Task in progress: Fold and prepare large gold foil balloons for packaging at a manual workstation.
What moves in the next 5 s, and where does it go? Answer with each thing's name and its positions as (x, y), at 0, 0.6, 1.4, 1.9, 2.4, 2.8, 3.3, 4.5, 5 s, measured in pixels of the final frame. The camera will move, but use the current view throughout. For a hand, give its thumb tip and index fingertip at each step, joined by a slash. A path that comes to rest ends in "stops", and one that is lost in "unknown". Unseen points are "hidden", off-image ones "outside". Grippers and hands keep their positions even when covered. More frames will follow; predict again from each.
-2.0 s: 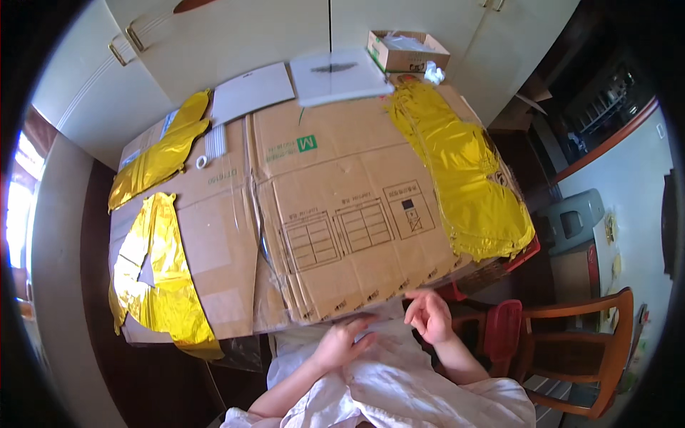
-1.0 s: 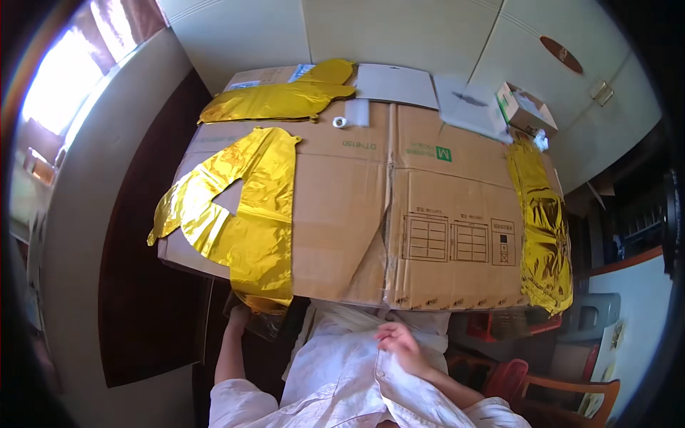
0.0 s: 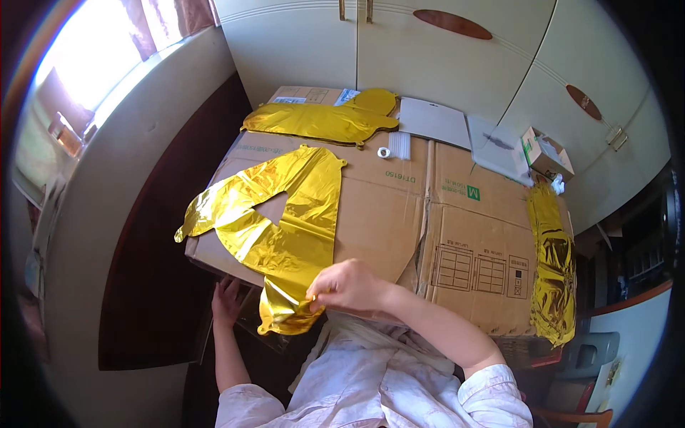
gold foil letter A balloon: (294, 230) (288, 210) (274, 184) (208, 170) (131, 191) (77, 214) (318, 172) (510, 259) (550, 242)
left hand: (234, 284)/(240, 279) (224, 296)/(225, 290) (221, 240)/(213, 231) (158, 219)/(160, 221) (71, 222)/(73, 221) (32, 220)/(37, 219) (310, 233)/(315, 226) (412, 261)/(420, 218) (456, 263)/(472, 228)
right hand: (318, 302)/(314, 294) (297, 241)/(296, 230) (286, 260)/(277, 244) (307, 218)/(313, 187) (303, 219)/(308, 187) (305, 217)/(313, 185) (412, 198)/(371, 198) (532, 289)/(541, 270) (535, 289)/(537, 280)

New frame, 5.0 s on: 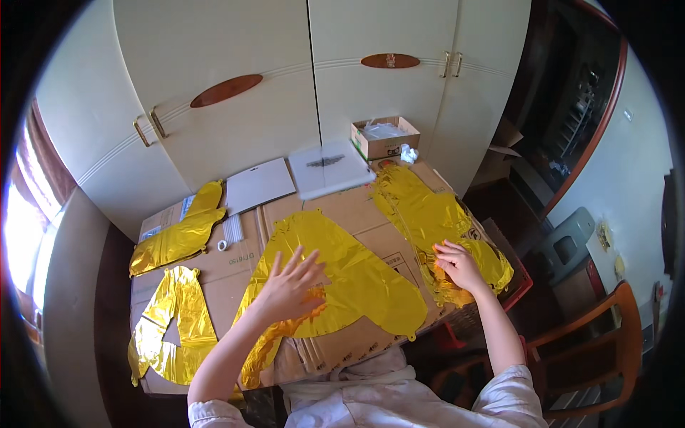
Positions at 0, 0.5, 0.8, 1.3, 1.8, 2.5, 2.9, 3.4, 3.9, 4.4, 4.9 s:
gold foil rounded letter balloon: (437, 227) (439, 228) (438, 227) (437, 178) (445, 161) (442, 186) (386, 289) (347, 283) (338, 282) (330, 280) (330, 280)
left hand: (325, 301)/(322, 263) (424, 267)/(424, 252) (430, 263)/(425, 256) (428, 268)/(422, 260) (415, 213)/(404, 190) (389, 188)/(388, 199) (361, 285)/(355, 263) (289, 261)/(293, 239) (296, 269)/(287, 247) (296, 288)/(285, 260) (297, 286)/(285, 258)
right hand: (436, 263)/(435, 254) (442, 252)/(441, 255) (458, 235)/(454, 239) (489, 157)/(485, 163) (475, 139)/(474, 146) (438, 209)/(443, 204) (336, 364)/(331, 356) (321, 359)/(323, 349) (370, 309)/(368, 292) (374, 297)/(371, 284) (376, 295)/(372, 285)

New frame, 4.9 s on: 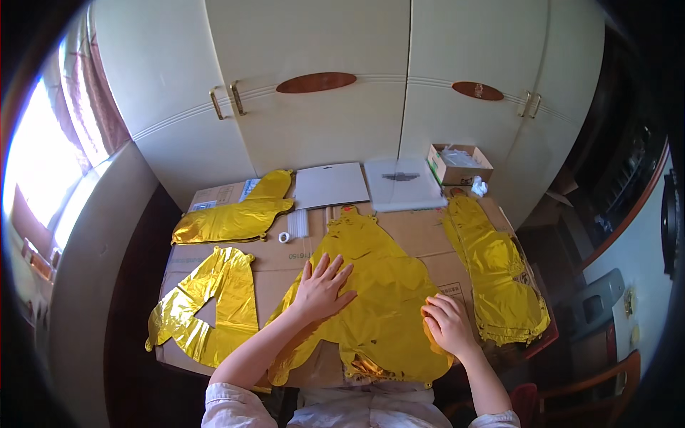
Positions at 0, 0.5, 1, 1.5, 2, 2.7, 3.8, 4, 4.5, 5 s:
gold foil branched letter balloon: (241, 217) (241, 217) (241, 217) (236, 214) (243, 215) (253, 215) (246, 214) (247, 213) (251, 211) (252, 197)
left hand: (354, 294)/(348, 264) outside/(298, 425) unknown
right hand: (428, 319)/(428, 309) outside outside (270, 242)/(262, 243) (280, 217)/(277, 217) (268, 241)/(269, 230) (260, 223)/(261, 223) (258, 223)/(259, 219) (271, 232)/(273, 219) (272, 237)/(272, 218)

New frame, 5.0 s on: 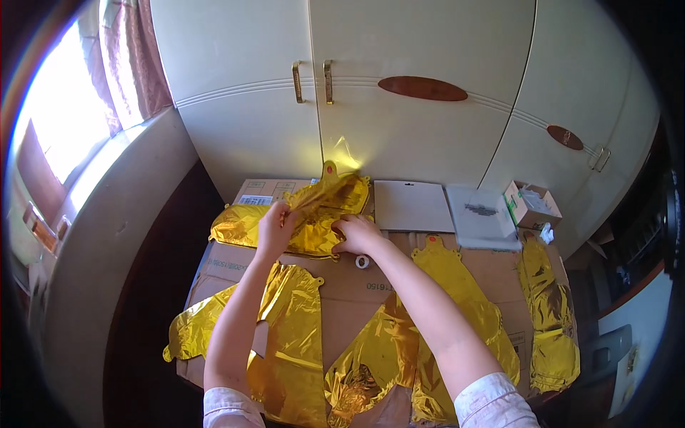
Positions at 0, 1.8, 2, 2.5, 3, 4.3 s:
gold foil branched letter balloon: (316, 201) (507, 253) (528, 255) (539, 238) (524, 327) (465, 364)
left hand: (294, 213)/(287, 211) (437, 254)/(441, 207) (457, 239)/(454, 214) (492, 282)/(480, 241) (438, 259)/(462, 247) (429, 364)/(437, 324)
right hand: (335, 252)/(336, 229) (588, 159)/(569, 153) (589, 147)/(572, 137) (620, 164)/(609, 150) (575, 356)/(578, 348) (481, 397)/(482, 380)

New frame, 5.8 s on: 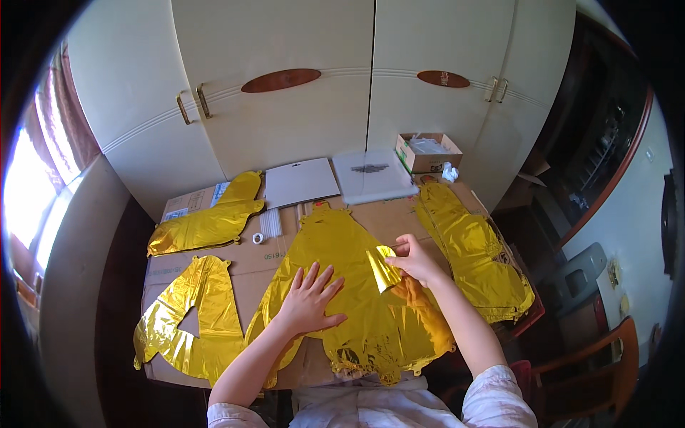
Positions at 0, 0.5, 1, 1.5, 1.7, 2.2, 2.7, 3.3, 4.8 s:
gold foil branched letter balloon: (366, 305) (366, 305) (364, 306) (366, 307) (366, 307) (363, 311) (370, 315) (368, 320) (362, 315)
left hand: (344, 317)/(340, 277) (344, 317)/(340, 277) (344, 317)/(337, 280) (342, 314)/(336, 278) (342, 293)/(342, 272) (365, 286)/(364, 257) (367, 292)/(364, 253) stops
right hand: (386, 256)/(395, 245) (384, 263)/(379, 258) (371, 282)/(365, 261) (372, 292)/(360, 252) (373, 292)/(360, 248) (373, 293)/(363, 245) (390, 298)/(393, 254) (425, 366)/(419, 366) (390, 368)/(385, 347)

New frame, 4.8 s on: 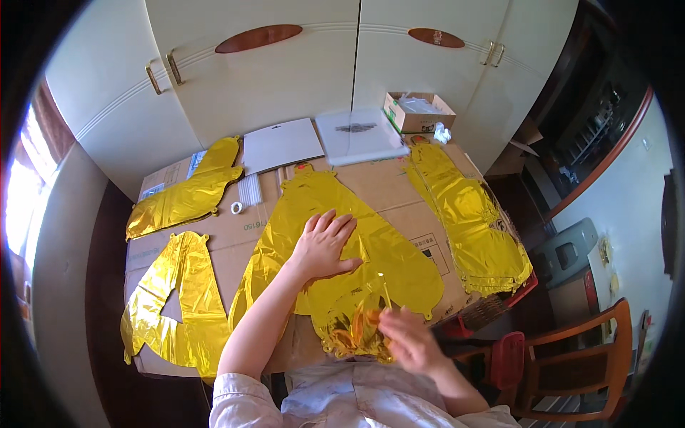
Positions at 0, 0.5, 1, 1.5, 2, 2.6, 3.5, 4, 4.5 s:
left hand: (358, 262)/(350, 219) (357, 262)/(351, 219) (356, 262)/(350, 220) (357, 261)/(349, 220) (356, 262)/(349, 220) (356, 261)/(349, 220) (357, 261)/(349, 220) (361, 280)/(368, 257) (359, 305)/(371, 287)
right hand: (384, 344)/(378, 323) (387, 323)/(381, 303) (380, 327)/(372, 303) (369, 333)/(359, 305) (380, 321)/(373, 298) (384, 331)/(378, 307) (384, 335)/(370, 297) stops

